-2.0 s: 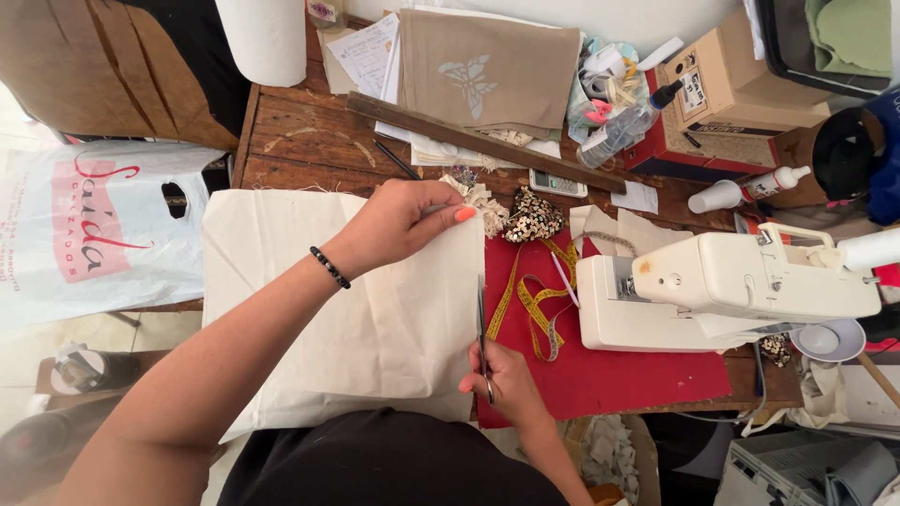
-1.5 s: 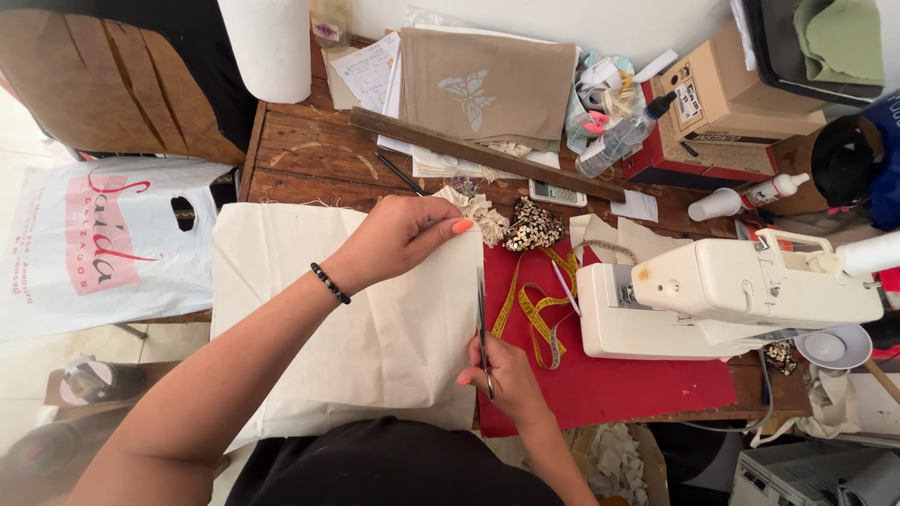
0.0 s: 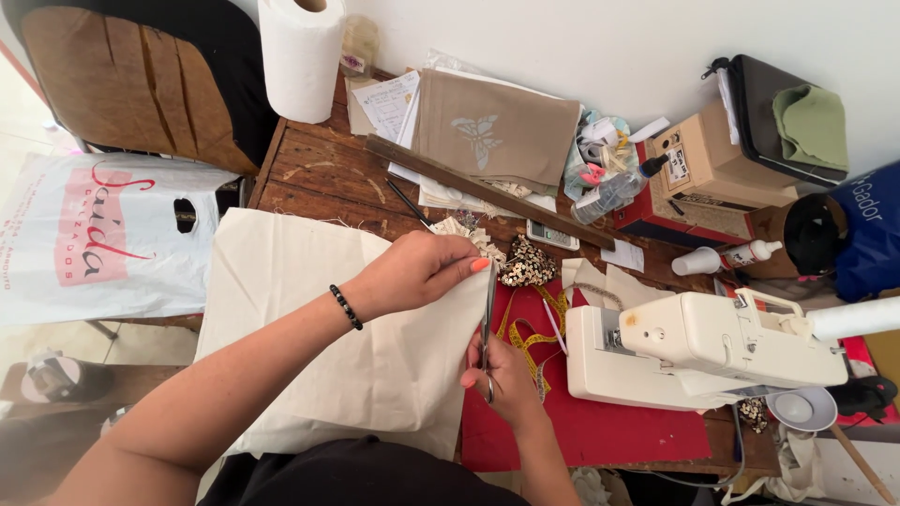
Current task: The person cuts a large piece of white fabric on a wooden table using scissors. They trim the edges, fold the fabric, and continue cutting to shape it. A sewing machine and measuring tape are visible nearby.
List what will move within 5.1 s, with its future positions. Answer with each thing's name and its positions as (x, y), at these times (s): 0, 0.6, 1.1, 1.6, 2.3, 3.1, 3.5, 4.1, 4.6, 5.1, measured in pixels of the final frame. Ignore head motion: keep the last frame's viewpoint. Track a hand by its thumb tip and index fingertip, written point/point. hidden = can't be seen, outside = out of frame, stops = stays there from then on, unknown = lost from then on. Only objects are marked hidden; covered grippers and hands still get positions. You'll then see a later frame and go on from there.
white fabric piece: (342, 337) (344, 336) (344, 337) (357, 376) (232, 314) (320, 320) (314, 325) (309, 340) stops
metal scissors: (487, 335) (489, 325) (494, 320) (545, 302) (448, 428) (462, 431) outside (415, 501) (415, 496) (416, 504)
left hand: (483, 264)/(444, 275) (484, 270)/(456, 282) (482, 272)/(472, 279) (382, 341)/(394, 301) (329, 178)/(335, 178) (388, 450)/(395, 457) (409, 446)/(407, 453) (412, 451)/(409, 463) stops
right hand: (467, 379)/(474, 367) (473, 372)/(478, 361) (469, 360)/(481, 356) (484, 343)/(490, 332) (409, 448)/(419, 468) (426, 456)/(428, 458) outside outside outside outside

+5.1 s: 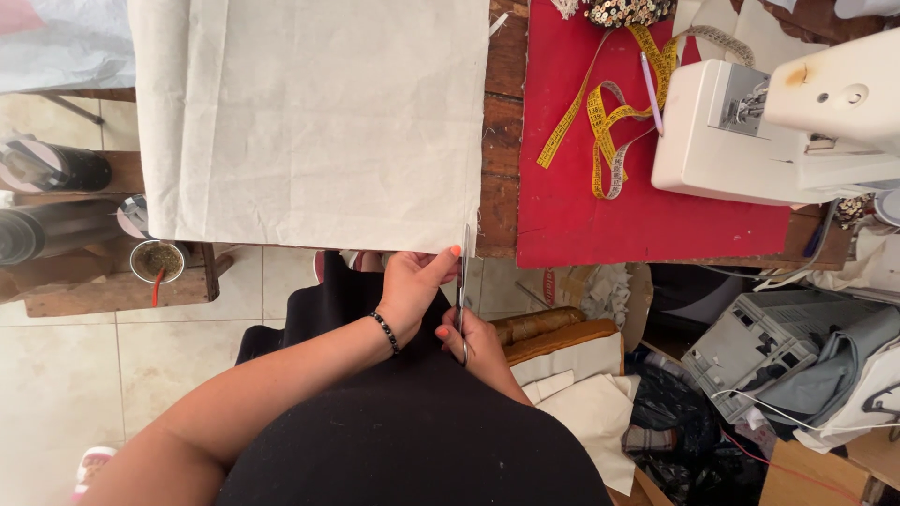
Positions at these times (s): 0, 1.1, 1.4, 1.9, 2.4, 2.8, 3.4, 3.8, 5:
white fabric piece: (312, 112) (315, 114) (315, 115) (315, 116) (314, 107) (317, 111) (317, 113) (317, 120) (316, 135)
metal scissors: (463, 291) (465, 273) (466, 275) (465, 278) (465, 278) (467, 262) (466, 267) (466, 256) (470, 249)
left hand: (461, 249)/(457, 260) (450, 268)/(441, 264) (450, 269)/(442, 264) (450, 269)/(444, 271) (435, 259)/(428, 254) (433, 271)/(428, 262) (431, 273)/(426, 268) (434, 279)/(429, 274) (411, 299)/(402, 282)
right hand: (436, 326)/(443, 332) (441, 307)/(447, 315) (442, 305)/(448, 316) (441, 308)/(448, 321) (443, 310)/(449, 321) (447, 289)/(452, 302) (442, 295)/(449, 310) (444, 281)/(450, 299) (443, 275)/(449, 293)

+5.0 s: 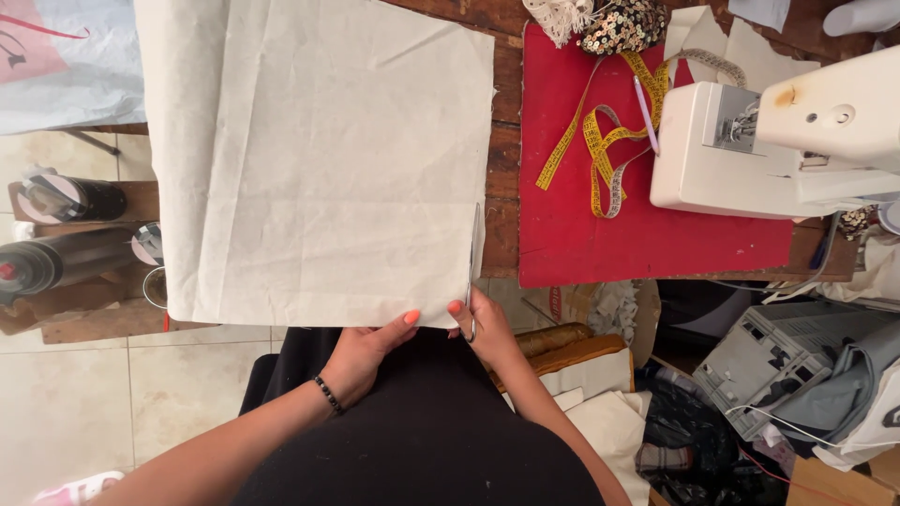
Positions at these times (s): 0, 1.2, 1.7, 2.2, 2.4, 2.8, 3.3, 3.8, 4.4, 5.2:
white fabric piece: (321, 166) (323, 178) (319, 190) (318, 192) (317, 202) (317, 204) (319, 208) (312, 208) (313, 208) (353, 164)
metal scissors: (471, 273) (470, 270) (468, 267) (465, 269) (470, 263) (472, 259) (476, 240) (482, 222) (485, 206) (510, 181)
left hand: (414, 322)/(406, 306) (402, 341)/(407, 347) (399, 352)/(379, 392) (391, 355)/(390, 375) (391, 362)/(389, 381) (392, 363)/(379, 396) (392, 361)/(376, 397) (391, 355)/(379, 383) (393, 354)/(395, 370) (499, 37)/(500, 29)
right hand: (445, 299)/(451, 316) (451, 301)/(443, 287) (451, 298)/(448, 297) (444, 300)/(451, 313) (450, 296)/(452, 302) (450, 290)/(456, 303) (457, 270)/(456, 281) (460, 251)/(461, 263) (462, 236)/(468, 251) (484, 226)/(497, 221)

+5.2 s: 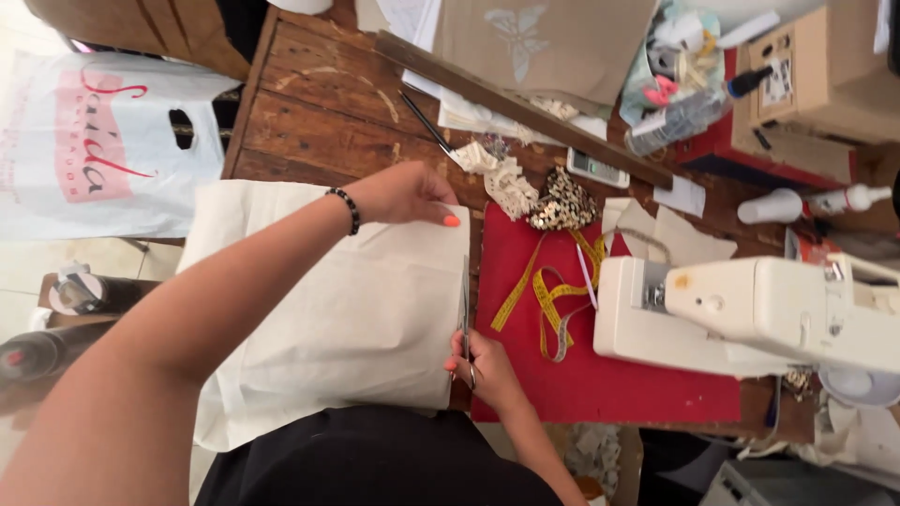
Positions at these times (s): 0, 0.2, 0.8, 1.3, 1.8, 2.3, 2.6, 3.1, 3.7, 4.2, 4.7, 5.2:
white fabric piece: (332, 306) (325, 305) (321, 305) (317, 305) (312, 305) (310, 303) (308, 302) (301, 310) (238, 351) (156, 367) (234, 300) (384, 289)
metal scissors: (465, 325) (469, 313) (470, 300) (470, 288) (473, 272) (472, 267) (473, 256) (501, 253) (525, 266) (529, 283) stops
thin white fabric strips: hidden hidden hidden hidden hidden hidden hidden hidden (419, 293) (483, 197) (544, 116) (544, 116)
left hand: (454, 225)/(457, 219) (453, 221)/(457, 213) (446, 203)/(451, 195) (444, 207)/(449, 196) (445, 209)/(448, 203) (447, 206)/(450, 203) (450, 209)/(453, 206) (439, 210)/(444, 205) (300, 362)/(328, 370) (201, 411)/(223, 390) outside (222, 91)/(218, 97)
right hand: (439, 363)/(454, 358) (439, 355)/(454, 344) (439, 344)/(459, 342) (436, 330)/(457, 323) (438, 323)/(459, 310) (434, 317)/(457, 312) (439, 306)/(461, 297) (462, 289)/(476, 277) (503, 288)/(522, 262) (537, 147)/(527, 135) (496, 346)/(488, 344) (533, 198)/(535, 187)

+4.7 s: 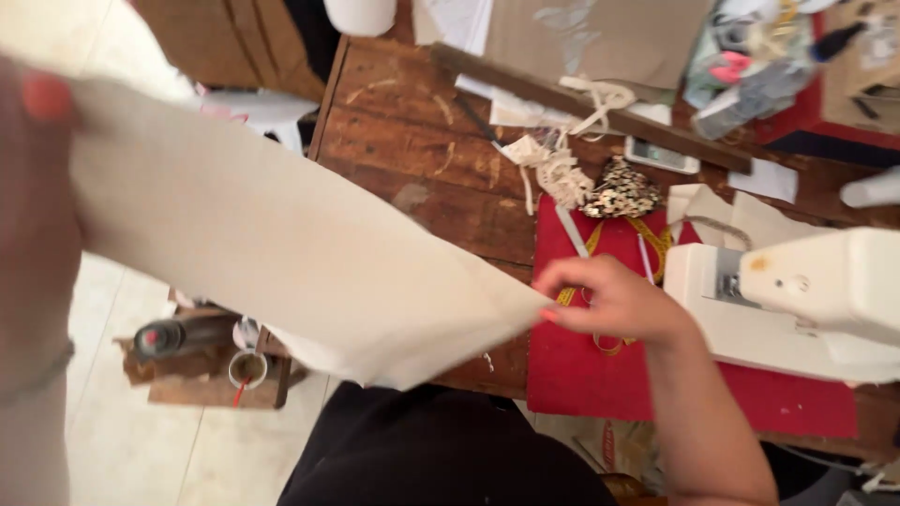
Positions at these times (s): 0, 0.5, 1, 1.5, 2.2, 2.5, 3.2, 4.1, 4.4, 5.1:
white fabric piece: (309, 253) (442, 272) (438, 261) (428, 267) (372, 265) (372, 262) (386, 277) (384, 265) (387, 262) (390, 270)
left hand: (34, 83)/(60, 106) (305, 100)/(303, 105) (342, 179)/(332, 168) (332, 232)/(330, 212) (306, 385)/(293, 371) (260, 370)/(310, 335) (245, 370)/(269, 355) (288, 211)/(269, 212) (293, 210)/(281, 217) (288, 208)/(273, 205)
right hand: (544, 315)/(536, 312) (587, 180)/(590, 170) (569, 242)/(577, 223) (537, 321)/(556, 299) (424, 412)/(422, 359) (447, 382)/(436, 384) (516, 403)/(500, 399) (510, 265)/(522, 270) (514, 258)/(528, 264) (515, 265)/(534, 272)

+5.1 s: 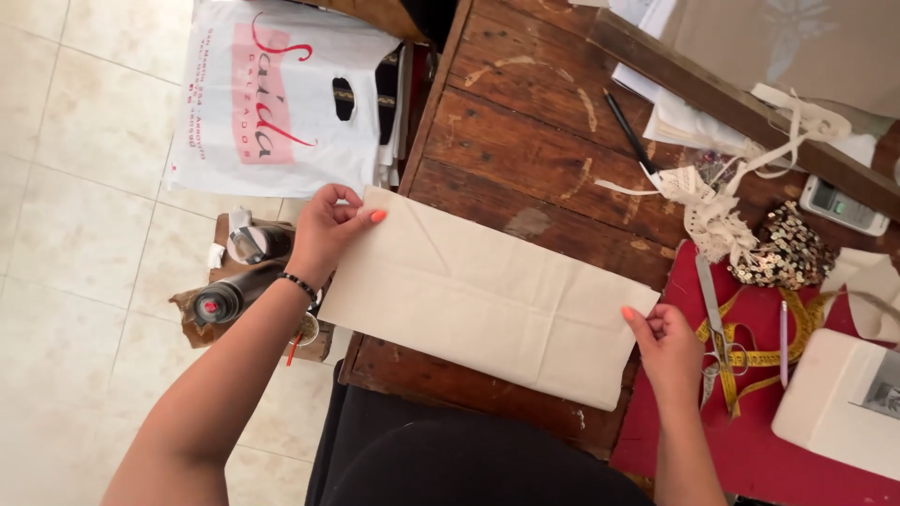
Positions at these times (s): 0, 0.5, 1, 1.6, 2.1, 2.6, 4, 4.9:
white fabric piece: (485, 299) (479, 294) (595, 264) (505, 329) (512, 335) (513, 335) (501, 326) (484, 299)
left hand: (377, 214)/(356, 204) (392, 209)/(386, 184) (362, 291)/(380, 284) (348, 345)/(366, 343) (432, 367)/(448, 341) (486, 333)/(497, 305) (404, 229)/(387, 213) (589, 401)/(614, 352)
right hand: (626, 312)/(643, 318) (606, 297)/(620, 276) (800, 411)/(780, 404) (633, 437)/(615, 428) (619, 438)/(620, 433) (573, 388)/(587, 363) (657, 327)/(669, 324) (706, 367)/(726, 349)

